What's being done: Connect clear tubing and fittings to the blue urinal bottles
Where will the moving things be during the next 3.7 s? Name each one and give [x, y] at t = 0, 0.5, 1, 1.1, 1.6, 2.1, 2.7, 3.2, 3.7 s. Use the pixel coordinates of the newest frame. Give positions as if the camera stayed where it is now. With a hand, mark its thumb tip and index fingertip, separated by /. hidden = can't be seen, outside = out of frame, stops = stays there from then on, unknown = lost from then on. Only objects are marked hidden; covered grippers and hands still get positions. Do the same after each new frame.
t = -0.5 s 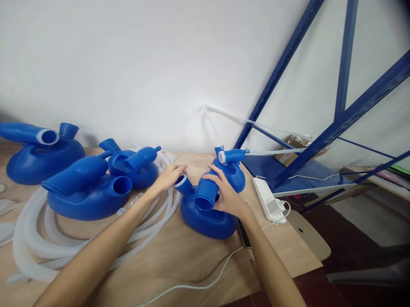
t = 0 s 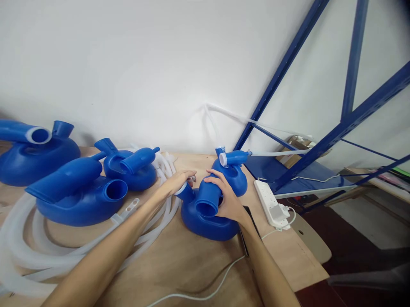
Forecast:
blue urinal bottle: [209, 220] [207, 220] [211, 226] [209, 228] [202, 231] [203, 223] [212, 224] [214, 223] [208, 205]
blue funnel receiver: [209, 197] [207, 197] [214, 196] [212, 196] [199, 186] [196, 184] [211, 201] [219, 190] [220, 184]
white sealing ring: [181, 188] [177, 189] [172, 189] stops
white sealing ring: hidden [183, 180] [183, 227] [175, 225] hidden hidden [178, 233] [216, 213] [219, 222]
left hand: [197, 171]/[195, 181] [193, 184]/[193, 169] [208, 214]/[211, 190] [204, 210]/[208, 188] [184, 198]/[187, 169] [177, 190]/[191, 162] [204, 219]/[215, 195] [214, 209]/[233, 201] [179, 210]/[182, 197]
right hand: [201, 210]/[203, 182] [200, 209]/[208, 177] [203, 207]/[210, 181] [201, 205]/[209, 179] [184, 205]/[191, 170] [182, 195]/[191, 175] [224, 187]/[216, 179] [229, 192]/[223, 189] [231, 189]/[225, 187]

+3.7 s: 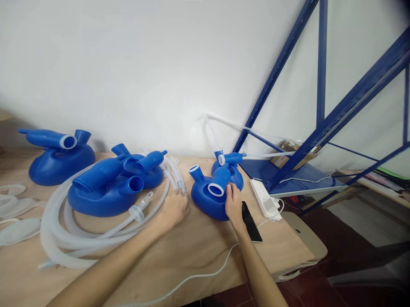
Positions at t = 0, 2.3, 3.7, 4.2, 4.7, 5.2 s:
blue urinal bottle: [210, 200] [209, 203] [210, 205] stops
blue funnel receiver: [220, 181] [221, 184] [223, 187] stops
clear tubing with cap fitting: [49, 229] [108, 179] [94, 173] [48, 229] [59, 224] [64, 233]
left hand: [185, 204]/[187, 193] [125, 180]/[133, 166] [123, 176]/[141, 173] [175, 194]/[178, 179] [199, 194]/[191, 181] [196, 192]/[196, 182]
right hand: [229, 184]/[224, 184] [225, 185]/[223, 192] [223, 187]/[222, 191] [225, 186]/[222, 194] [225, 187]/[219, 188] [225, 188]/[219, 185]

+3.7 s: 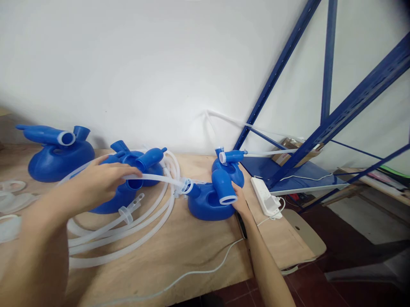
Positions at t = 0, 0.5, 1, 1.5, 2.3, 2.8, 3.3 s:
clear tubing with cap fitting: [93, 171] [47, 226] [58, 221] [63, 230] [58, 247] [57, 247] [53, 223]
left hand: [121, 174]/[140, 171] [175, 192]/[178, 177] [198, 192]/[191, 179] [195, 189]/[196, 179] [193, 185]/[193, 178] [193, 180]/[191, 175] [200, 184]/[199, 184]
right hand: [223, 185]/[222, 189] [225, 183]/[222, 192] [225, 185]/[219, 185] [225, 185]/[219, 183] [225, 186]/[219, 183] [227, 189]/[223, 189] [232, 189]/[236, 202]

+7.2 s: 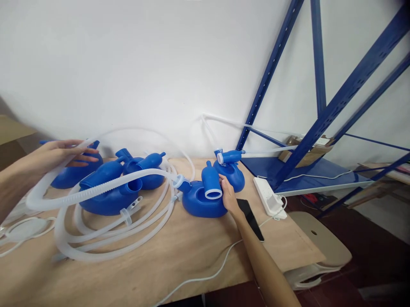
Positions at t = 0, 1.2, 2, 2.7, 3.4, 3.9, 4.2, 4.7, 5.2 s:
clear tubing with cap fitting: [33, 201] [56, 208] [75, 232] [115, 230] [146, 235] [116, 233] [115, 228] [110, 219] [106, 226]
right hand: [223, 178]/[216, 175] [192, 123]/[194, 129] [209, 116]/[214, 115] [203, 183]/[207, 164] [202, 183]/[206, 167] [203, 181]/[206, 165] [204, 183]/[206, 165] [204, 183]/[206, 166] [201, 182]/[202, 167]

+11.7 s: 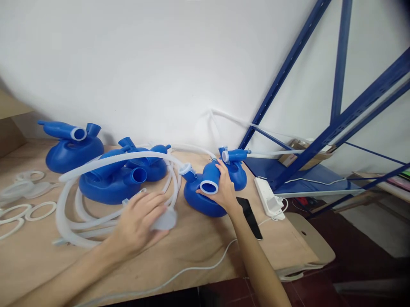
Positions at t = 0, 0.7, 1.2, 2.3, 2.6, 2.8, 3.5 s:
blue urinal bottle: [204, 200] [209, 207] [209, 206] [202, 187] stops
blue funnel receiver: [211, 177] [212, 173] [210, 175] [184, 166] [182, 162] [182, 161] [202, 146]
clear tubing with cap fitting: [64, 177] [64, 177] [64, 177] [64, 177] [64, 177] [64, 177] [105, 139]
translucent round lid: hidden [207, 179] [203, 184] [161, 159] [161, 156] [163, 155] [188, 133]
right hand: [198, 190]/[215, 163] [206, 182]/[214, 162] [205, 185]/[221, 160] [183, 182]/[178, 148] [182, 175]/[178, 145] [181, 174]/[179, 148] [195, 162]/[204, 131]

